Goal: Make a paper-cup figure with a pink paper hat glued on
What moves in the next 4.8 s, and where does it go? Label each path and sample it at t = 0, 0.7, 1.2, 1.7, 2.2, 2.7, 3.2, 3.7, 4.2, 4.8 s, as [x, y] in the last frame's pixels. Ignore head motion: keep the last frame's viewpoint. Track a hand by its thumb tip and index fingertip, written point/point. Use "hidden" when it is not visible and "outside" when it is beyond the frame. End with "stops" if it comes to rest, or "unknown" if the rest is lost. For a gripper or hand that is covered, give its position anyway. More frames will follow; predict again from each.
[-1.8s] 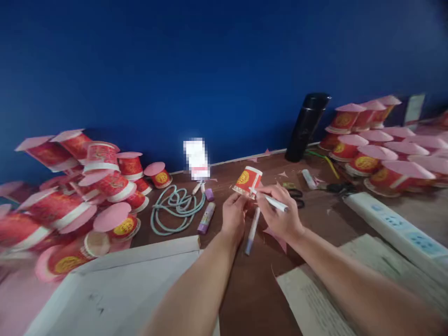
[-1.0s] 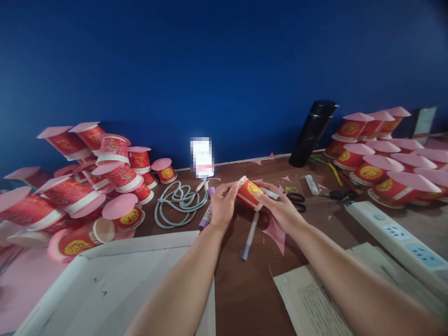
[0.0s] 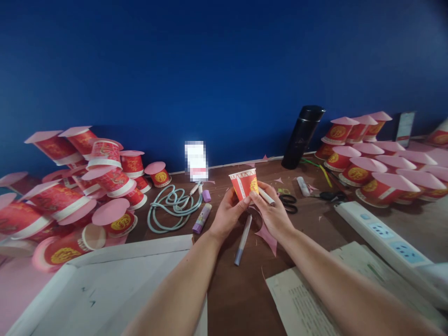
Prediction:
white marker pen: [265, 196] [276, 204] [274, 208] [273, 208] [272, 207] [273, 207] [274, 207] [273, 206] [275, 207] [272, 210]
left hand: [251, 197]/[249, 186] [243, 195]/[246, 188] [248, 198]/[250, 192] [248, 199]/[249, 194] [248, 198]/[249, 191] [247, 198]/[248, 191] [248, 199]/[249, 192] [248, 199]/[249, 192] [244, 196]/[247, 189] [242, 195]/[247, 192]
right hand: [253, 193]/[254, 183] [262, 198]/[259, 188] [258, 200]/[257, 194] [257, 201]/[257, 194] [257, 200]/[257, 194] [256, 201]/[258, 193] [257, 200]/[258, 194] [257, 200]/[258, 194] [258, 200]/[259, 193] [256, 203]/[255, 197]

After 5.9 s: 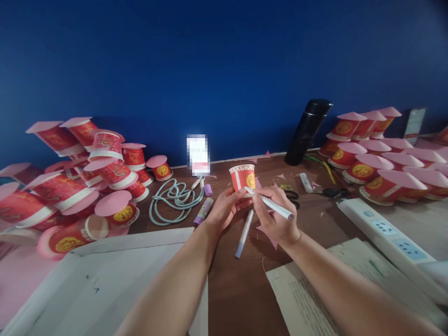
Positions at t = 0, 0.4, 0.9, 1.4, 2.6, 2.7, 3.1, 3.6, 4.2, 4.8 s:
left hand: [245, 190]/[250, 186] [246, 190]/[250, 187] [249, 193]/[251, 187] [250, 194]/[252, 189] [253, 199]/[244, 188] [253, 199]/[243, 188] [253, 200]/[243, 189] [254, 200]/[243, 188] [253, 199]/[243, 188] [251, 196]/[241, 188]

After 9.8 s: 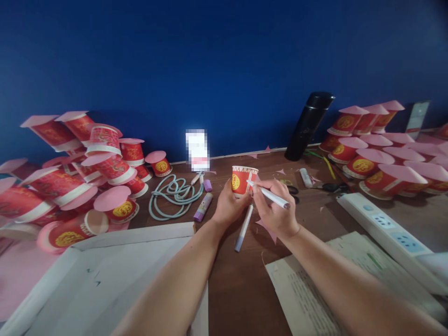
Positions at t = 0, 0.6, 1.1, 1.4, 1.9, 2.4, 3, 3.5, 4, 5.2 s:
white marker pen: [270, 195] [270, 197] [269, 196] [270, 195] [270, 195] [270, 196] [272, 195] [272, 195] [270, 195] [260, 203]
right hand: [256, 190]/[256, 187] [254, 191]/[254, 188] [255, 191]/[254, 187] [254, 191]/[255, 187] [256, 190]/[255, 187] [255, 190]/[255, 186] [257, 190]/[256, 185] [257, 189]/[257, 184] [255, 190]/[255, 186] [246, 201]/[243, 194]

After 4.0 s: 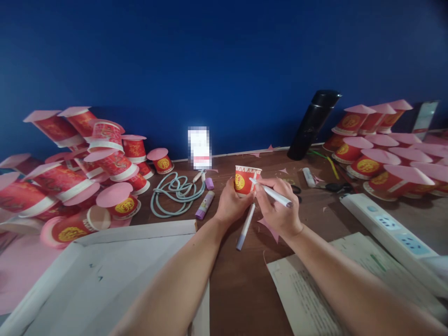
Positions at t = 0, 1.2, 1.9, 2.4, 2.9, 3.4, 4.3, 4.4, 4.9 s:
red paper cup with gold emblem: [246, 180] [239, 176] [238, 175] [240, 175] [244, 176] stops
white marker pen: [274, 194] [263, 201] [264, 198] [269, 196] stops
left hand: [255, 191]/[243, 182] [247, 187]/[239, 183] [246, 186]/[238, 183] [250, 185]/[239, 182] [252, 188]/[242, 181] stops
right hand: [258, 189]/[258, 185] [249, 200]/[246, 193] [251, 196]/[249, 188] [254, 192]/[253, 184] stops

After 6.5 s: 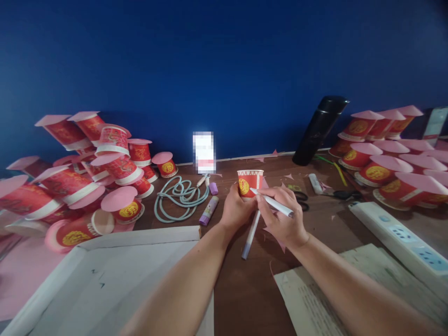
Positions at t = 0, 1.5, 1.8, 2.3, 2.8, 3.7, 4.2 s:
white marker pen: [275, 203] [278, 201] [279, 201] [282, 204] [282, 202] stops
right hand: [260, 199]/[258, 196] [262, 196]/[263, 192] [263, 195]/[263, 193] [263, 195]/[264, 196] [264, 195]/[265, 195] [266, 194]/[267, 191] [267, 193]/[267, 190]

